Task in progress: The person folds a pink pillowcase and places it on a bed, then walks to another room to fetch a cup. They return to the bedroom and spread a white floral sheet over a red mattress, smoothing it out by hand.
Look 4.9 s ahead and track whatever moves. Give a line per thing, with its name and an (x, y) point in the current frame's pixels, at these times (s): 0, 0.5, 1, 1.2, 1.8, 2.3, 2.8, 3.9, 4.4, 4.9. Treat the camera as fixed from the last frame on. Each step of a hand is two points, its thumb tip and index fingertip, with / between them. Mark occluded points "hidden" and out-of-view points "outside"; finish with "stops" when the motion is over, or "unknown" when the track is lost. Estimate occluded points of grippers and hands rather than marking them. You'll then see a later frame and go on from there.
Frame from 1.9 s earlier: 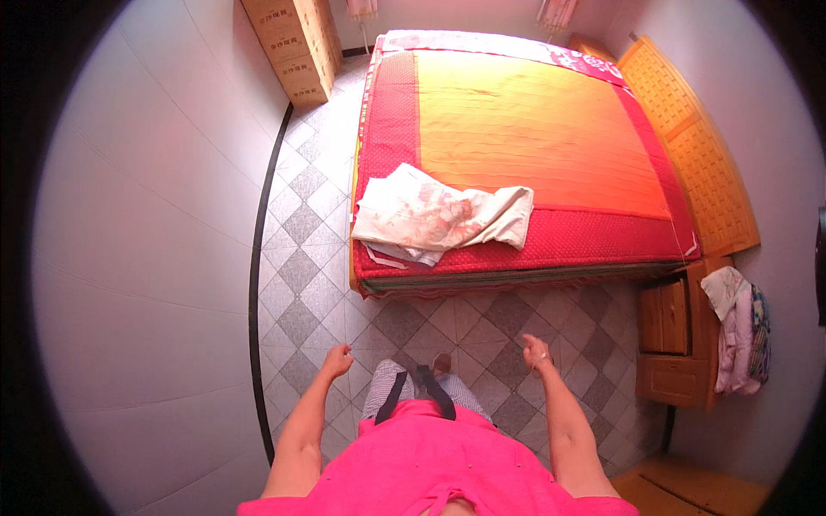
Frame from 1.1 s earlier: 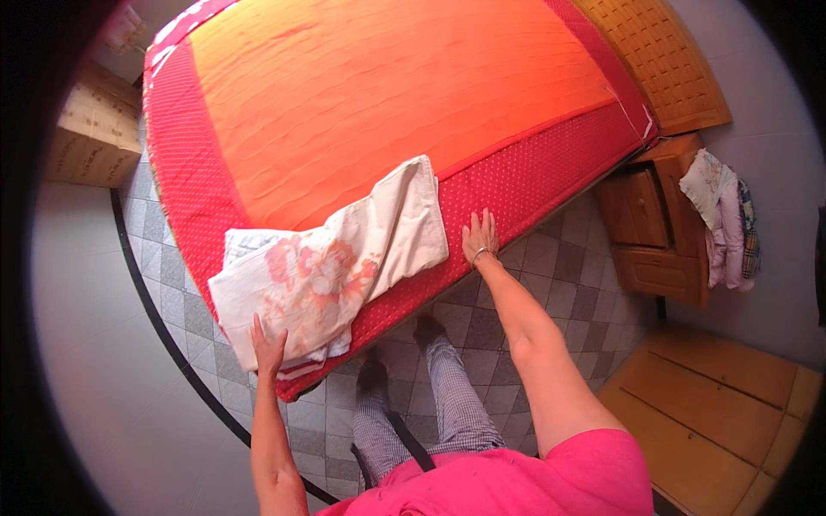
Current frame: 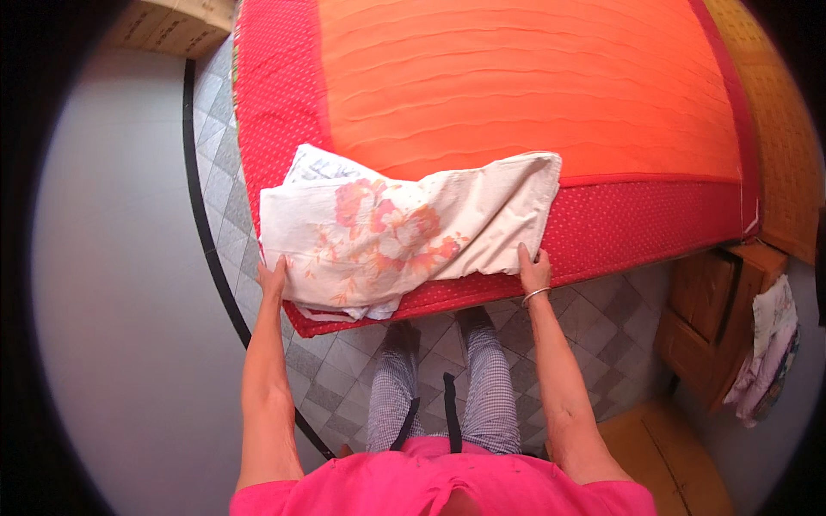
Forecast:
white sheet with pink flowers: (407, 236) (403, 241) (452, 229) (448, 234) (452, 241) (461, 238) (467, 238) (476, 232) (469, 241) (525, 290)
left hand: (280, 260)/(261, 260) (261, 272)/(264, 273) (373, 328)/(367, 322) (448, 351)/(450, 342) (478, 373)/(488, 355) (483, 378)/(493, 360) (487, 381)/(482, 376) (487, 386)/(489, 378) (439, 385)/(451, 373) (462, 320)/(465, 311)
right hand: (523, 244)/(533, 246) (594, 204)/(588, 195) (602, 228)/(605, 212) (453, 297)/(463, 266) (355, 303)/(361, 263) (348, 294)/(359, 288) (353, 307)/(380, 298) (365, 305)/(366, 303) (453, 338)/(448, 327) (457, 499)/(455, 496)

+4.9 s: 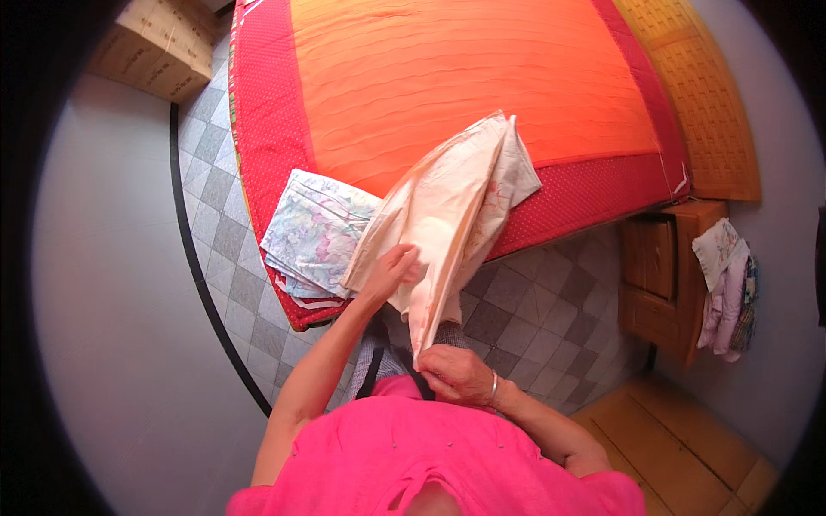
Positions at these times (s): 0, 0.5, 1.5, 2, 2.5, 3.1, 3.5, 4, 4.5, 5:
white sheet with pink flowers: (445, 217) (463, 211) (491, 219) outside (470, 151) (463, 204) (463, 189) (497, 186) (529, 190) (479, 197)
left hand: (415, 254)/(419, 255) (462, 230)/(464, 231) (362, 245)/(371, 236) unknown
right hand: (431, 373)/(427, 365) (461, 374)/(460, 366) (570, 228)/(568, 223) unknown

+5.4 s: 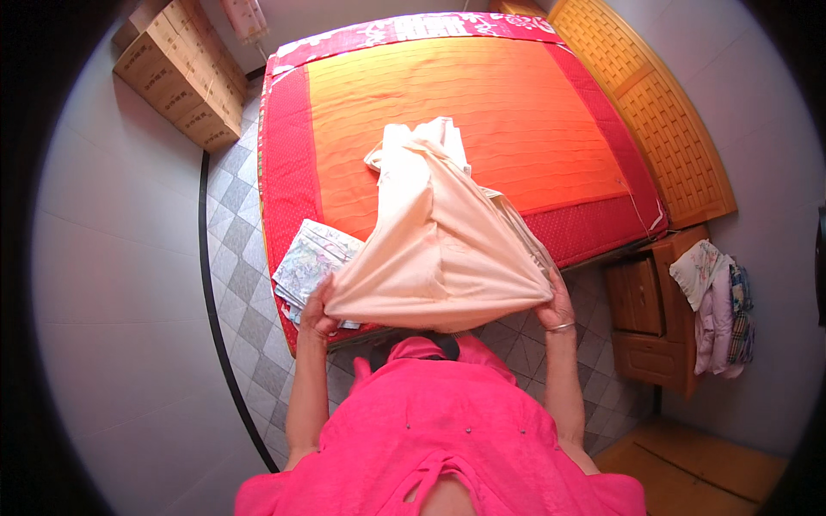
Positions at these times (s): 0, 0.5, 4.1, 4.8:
white sheet with pink flowers: (436, 239) (513, 266) (537, 57) (452, 123)
left hand: (328, 276)/(347, 274) (384, 296)/(391, 296) (184, 230)/(182, 219) (260, 250)/(260, 249)
right hand: (554, 269)/(538, 261) (664, 304)/(651, 277) (747, 191)/(738, 183) (623, 207)/(623, 207)

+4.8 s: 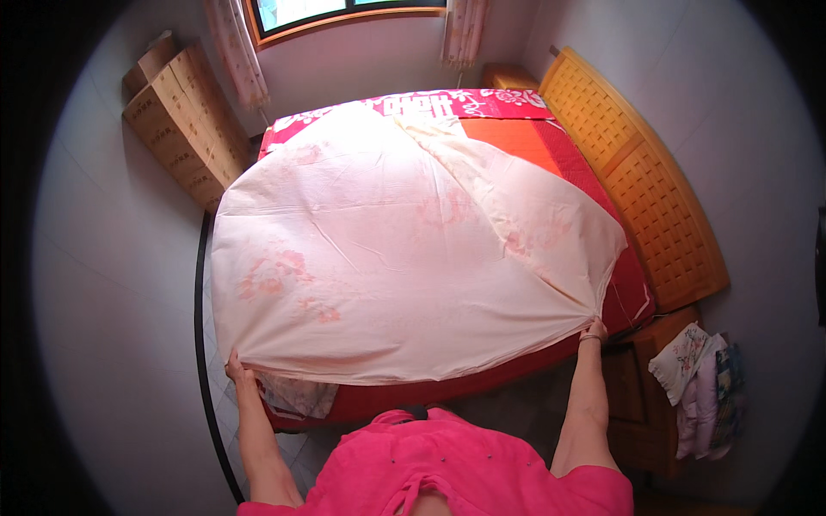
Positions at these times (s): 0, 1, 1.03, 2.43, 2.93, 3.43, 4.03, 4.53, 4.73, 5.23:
white sheet with pink flowers: (407, 245) (394, 267) (391, 267) (399, 270) (392, 276) (401, 266) (378, 282) (325, 337) (304, 351) (267, 346)
left hand: (235, 346)/(237, 344) (228, 369)/(228, 368) (226, 370)/(226, 369) (226, 376)/(218, 369) (253, 402)/(243, 393) (235, 365)/(237, 358) (155, 354)/(153, 344) (150, 387)/(150, 380) (138, 377)/(137, 370) (130, 363)/(129, 357)
right hand: (595, 314)/(595, 313) (612, 301)/(609, 301) (609, 303)/(606, 303) (604, 284)/(600, 285) (604, 301)/(604, 303) (594, 255)/(588, 254) (689, 321)/(683, 311) (596, 455)/(588, 442) (584, 461)/(573, 450) (555, 408)/(545, 397)

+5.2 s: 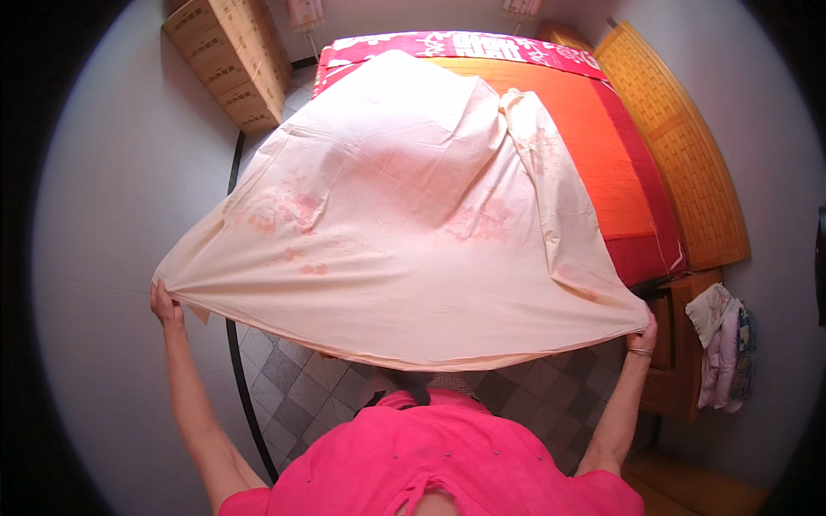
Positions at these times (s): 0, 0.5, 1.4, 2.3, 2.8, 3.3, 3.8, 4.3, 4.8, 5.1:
white sheet with pink flowers: (413, 219) (305, 246) (229, 205) (357, 108) outside outside (393, 33) (426, 46) (424, 64) (405, 69)
left hand: (160, 278)/(159, 272) (158, 265)/(160, 257) (134, 188)/(141, 182) (299, 35)/(303, 36) unknown
right hand: (651, 309)/(641, 299) (658, 368)/(653, 352) (583, 469)/(584, 443) (483, 264)/(486, 268) unknown

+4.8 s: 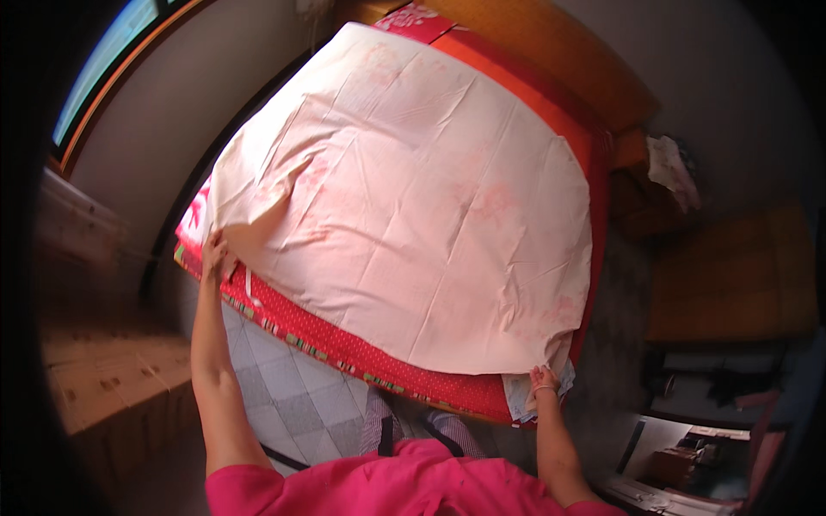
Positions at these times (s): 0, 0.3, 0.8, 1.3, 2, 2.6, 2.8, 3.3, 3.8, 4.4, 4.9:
white sheet with pink flowers: (413, 200) (400, 225) (413, 219) (444, 198) (420, 228) (418, 236) (414, 234) (416, 225) (416, 217) (432, 219) (436, 217)
left hand: (228, 241)/(227, 227) (226, 237)/(222, 227) (214, 234)/(212, 225) (213, 232)/(214, 224) (220, 239)/(217, 233) (217, 255)/(217, 244) (220, 262)/(219, 248) (249, 286)/(239, 262) (267, 221)/(259, 217) (338, 290)/(343, 285) (344, 262)/(338, 250)
right hand: (544, 366)/(546, 366) (556, 372)/(558, 373) (564, 368)/(563, 370) (580, 361)/(579, 367) (574, 370)/(573, 372) (569, 374)/(568, 377) (564, 377)/(564, 380) (550, 390)/(552, 391) (547, 390)/(549, 389) stops

